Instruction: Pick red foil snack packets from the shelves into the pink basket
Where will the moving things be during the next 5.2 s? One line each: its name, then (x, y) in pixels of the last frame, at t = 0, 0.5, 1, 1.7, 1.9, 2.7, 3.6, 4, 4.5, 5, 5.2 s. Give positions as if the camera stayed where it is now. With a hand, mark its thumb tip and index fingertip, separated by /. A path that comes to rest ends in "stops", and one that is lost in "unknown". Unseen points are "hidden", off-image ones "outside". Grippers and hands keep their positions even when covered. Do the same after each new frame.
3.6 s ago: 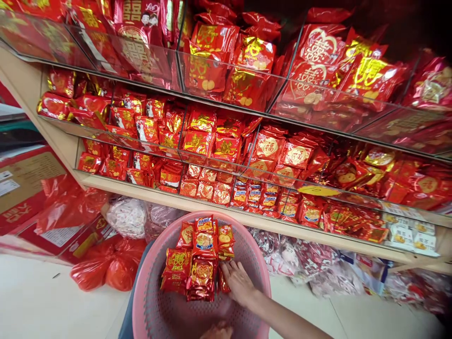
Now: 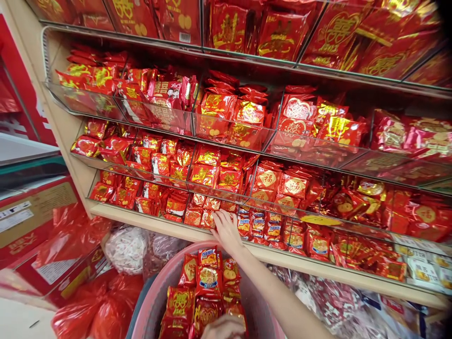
small red foil snack packet: hidden hidden hidden hidden hidden (195, 252) (196, 276) (195, 275) (192, 274) hidden hidden
small red foil snack packet: hidden hidden hidden hidden hidden (225, 223) hidden hidden hidden (198, 259) (194, 265)
right hand: (213, 228)/(212, 213) (211, 222)/(204, 209) (212, 224)/(204, 209) (207, 223)/(202, 208) (207, 223)/(201, 208) (196, 263)/(192, 235) (212, 211)/(211, 198) (211, 212)/(210, 198) (211, 217)/(211, 203) (195, 278)/(199, 245) (192, 284)/(195, 250)

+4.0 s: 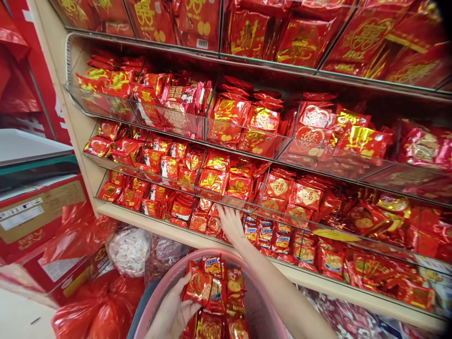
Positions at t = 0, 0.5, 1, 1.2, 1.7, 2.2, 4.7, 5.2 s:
small red foil snack packet: hidden hidden (204, 269) (200, 276) (187, 280) (180, 284) (255, 330) (249, 324)
left hand: (196, 275)/(198, 271) (195, 274)/(196, 271) (187, 263)/(193, 256) (188, 265)/(195, 259) (185, 274)/(187, 266) (179, 279)/(180, 271) unknown
right hand: (218, 218)/(217, 203) (217, 223)/(218, 208) (200, 290)/(205, 254) (197, 296)/(200, 259) (209, 220)/(214, 212) (207, 200)/(210, 203) (262, 337)/(260, 324) (257, 333)/(256, 320)

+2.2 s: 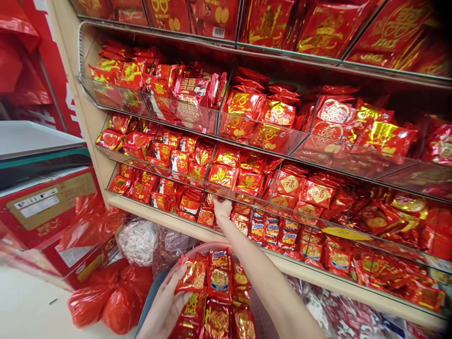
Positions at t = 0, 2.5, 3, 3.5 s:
small red foil snack packet: (192, 273) (262, 319) (256, 313) (254, 320)
right hand: (215, 195)/(217, 198) (269, 326)/(266, 314) (263, 322)/(262, 311) (258, 324)/(260, 311)

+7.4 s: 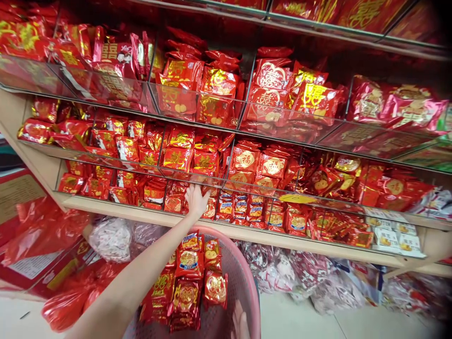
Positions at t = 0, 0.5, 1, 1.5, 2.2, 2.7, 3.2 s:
small red foil snack packet: hidden hidden (194, 224) (218, 295) (222, 286) (215, 279) (215, 278)
left hand: (209, 191)/(203, 185) (204, 184)/(201, 180) (190, 221)/(185, 215) (211, 291)/(212, 285) unknown

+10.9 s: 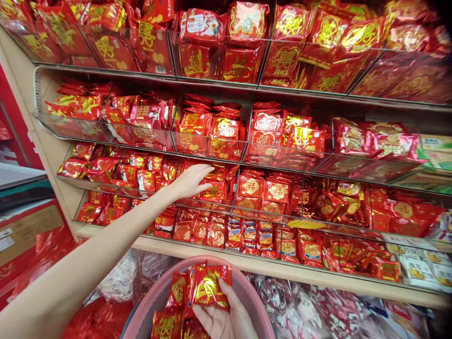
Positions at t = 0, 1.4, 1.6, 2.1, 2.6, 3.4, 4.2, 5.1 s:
red foil packet with gold lettering: (211, 286) (213, 241) (210, 238) (214, 209) (216, 202) (206, 258) (206, 262) (211, 293)
red foil packet with gold lettering: hidden hidden hidden hidden hidden (192, 183) (193, 174) (205, 281)
left hand: (212, 184)/(214, 169) (216, 184)/(219, 168) (216, 187)/(218, 169) (213, 187)/(216, 170) (213, 212)/(217, 186) (191, 193)/(194, 176) (194, 183)/(190, 165) (202, 301)/(216, 265)
right hand: (220, 276)/(208, 280) (226, 232)/(210, 234) (224, 230)/(207, 233) (227, 202)/(215, 201) (226, 200)/(215, 198) (214, 248)/(202, 251) (216, 252)/(203, 255) (226, 266)/(203, 269)

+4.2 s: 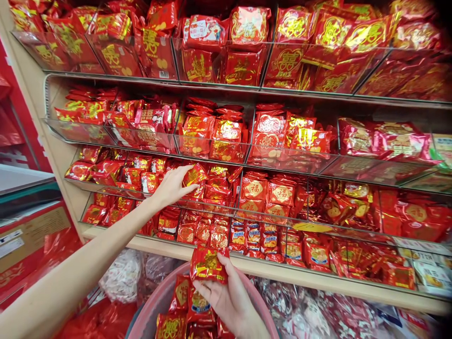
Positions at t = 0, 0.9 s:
red foil packet with gold lettering: (209, 266) (215, 297)
red foil packet with gold lettering: (196, 176) (208, 285)
left hand: (197, 185)/(193, 167) (206, 305)/(219, 269)
right hand: (220, 255)/(206, 258) (229, 269)/(206, 272)

